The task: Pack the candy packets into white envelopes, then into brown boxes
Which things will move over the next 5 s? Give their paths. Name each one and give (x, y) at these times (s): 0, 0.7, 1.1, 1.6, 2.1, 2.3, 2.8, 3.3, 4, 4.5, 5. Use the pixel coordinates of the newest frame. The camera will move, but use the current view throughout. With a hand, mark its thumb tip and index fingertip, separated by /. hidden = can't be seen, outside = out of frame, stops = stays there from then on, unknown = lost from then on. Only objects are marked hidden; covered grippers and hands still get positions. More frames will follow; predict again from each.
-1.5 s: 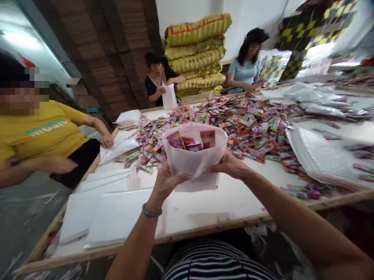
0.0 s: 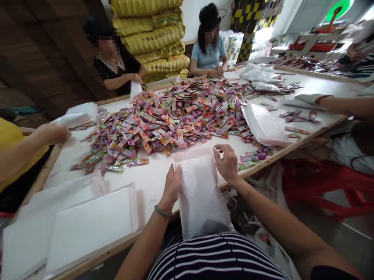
white padded envelope: (202, 194) (202, 194) (202, 193) (202, 197) (204, 202) (205, 200) (201, 206) (202, 200) (199, 186) (275, 53) hidden
left hand: (183, 164)/(184, 162) (183, 162)/(185, 159) (191, 167)/(188, 162) (184, 175)/(186, 174) (174, 183)/(187, 177) (180, 189)/(178, 174) (181, 193)/(171, 180) (187, 182)/(181, 176) (193, 187)/(193, 183) unknown

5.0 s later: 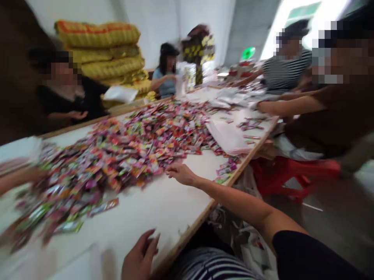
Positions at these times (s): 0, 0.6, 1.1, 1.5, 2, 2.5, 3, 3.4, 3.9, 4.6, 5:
bunch of colorful candy packets: hidden hidden (151, 223) (170, 220) (168, 228) (170, 229) (175, 220) (173, 236) (180, 235) (175, 235) (176, 235)
left hand: (161, 239)/(160, 234) (139, 270)/(139, 256) (144, 259)/(140, 244) (147, 249)/(153, 247) (151, 245)/(153, 242) (155, 240)/(159, 237) (170, 237)/(169, 216) (167, 245)/(163, 221) (174, 249)/(170, 227) (173, 251)/(173, 233) (172, 251)/(173, 233)
right hand: (170, 173)/(168, 175) (128, 186)/(122, 182) (161, 211)/(149, 215) (184, 197)/(176, 198) (177, 206)/(169, 210) (173, 203)/(169, 205) (176, 189)/(173, 184) (179, 210)/(172, 210) (154, 170)/(147, 169) (167, 203)/(164, 201) (179, 177)/(179, 181)

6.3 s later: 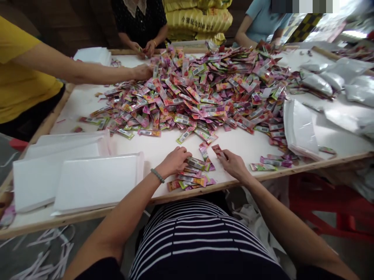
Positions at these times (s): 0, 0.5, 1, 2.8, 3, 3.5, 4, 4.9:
white padded envelope: (99, 184) (99, 184) (99, 184) (109, 191) (109, 186) (126, 157) (143, 161) (148, 156)
bunch of colorful candy packets: (192, 176) (186, 177) (188, 175) (163, 184) (165, 183) (170, 170) (178, 170) (176, 168)
left hand: (188, 164)/(191, 159) (182, 185)/(183, 167) (182, 178)/(179, 161) (143, 198)/(144, 180) (144, 196)/(144, 175) (159, 182)/(160, 159) (174, 178)/(173, 157) (171, 177)/(173, 155)
right hand: (216, 158)/(216, 157) (189, 181)/(181, 169) (196, 187)/(184, 163) (163, 194)/(154, 184) (168, 187)/(158, 179) (178, 174)/(166, 163) (179, 176)/(172, 162) (176, 171)/(170, 164)

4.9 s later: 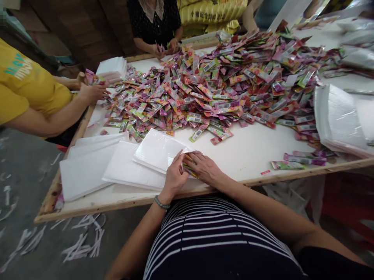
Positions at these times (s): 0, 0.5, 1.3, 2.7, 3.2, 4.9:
white padded envelope: (162, 153) (163, 155) (167, 134) (141, 156) (136, 167) (136, 167)
bunch of colorful candy packets: (189, 164) (194, 153) (171, 120) hidden hidden hidden
left hand: (184, 173)/(186, 152) (184, 163)/(177, 140) (169, 138)/(172, 107) (135, 166)/(131, 147) (190, 139)/(187, 138) (209, 175)/(208, 163)
right hand: (189, 168)/(183, 161) (223, 146)/(210, 138) (194, 125)/(192, 133) (208, 127)/(209, 125) (220, 131)/(217, 130) unknown

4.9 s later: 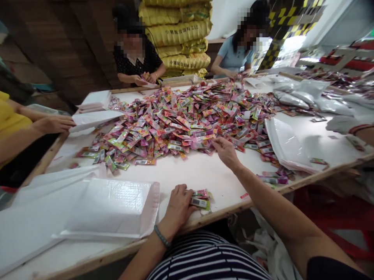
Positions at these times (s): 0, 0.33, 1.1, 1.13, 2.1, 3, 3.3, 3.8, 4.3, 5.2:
white padded envelope: (110, 208) (110, 208) (110, 208) (110, 208) (110, 208) (110, 208) (110, 208) (110, 208) (115, 206) (140, 193)
bunch of colorful candy packets: (200, 200) (201, 194) (203, 198) (202, 196) (202, 195) (203, 194) (206, 196) (202, 196) (193, 199) (167, 191)
left hand: (195, 208)/(194, 195) (196, 209)/(196, 190) (197, 208)/(199, 190) (198, 208)/(200, 190) (198, 206)/(201, 192) (198, 210)/(202, 195) (199, 209)/(201, 185) (202, 211)/(200, 181) (171, 207)/(173, 197) (159, 215)/(161, 184)

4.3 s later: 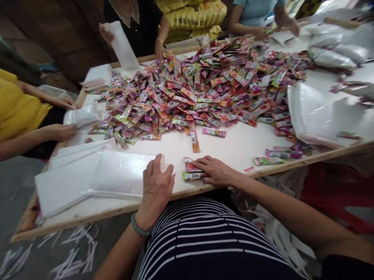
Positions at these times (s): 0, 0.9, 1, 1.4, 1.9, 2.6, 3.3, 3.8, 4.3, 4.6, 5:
white padded envelope: (124, 174) (144, 165) (144, 167) (158, 140) (173, 126) (189, 143) (196, 143) (209, 150) (199, 174) (195, 179) (194, 182)
bunch of colorful candy packets: (193, 170) (167, 161) (169, 159) (146, 141) (163, 116) (184, 132) hidden hidden hidden hidden hidden
left hand: (172, 175)/(173, 167) (161, 181)/(161, 155) (165, 175)/(162, 149) (154, 149)/(151, 120) (172, 149)/(146, 123) (179, 163)/(172, 149) (194, 168)/(190, 151) (198, 168)/(198, 152) (188, 171)/(191, 175) (187, 161)/(187, 156) (175, 146)/(178, 139)
right hand: (201, 177)/(190, 163) (171, 163)/(165, 159) (169, 164)/(166, 162) (152, 142)/(133, 136) unknown

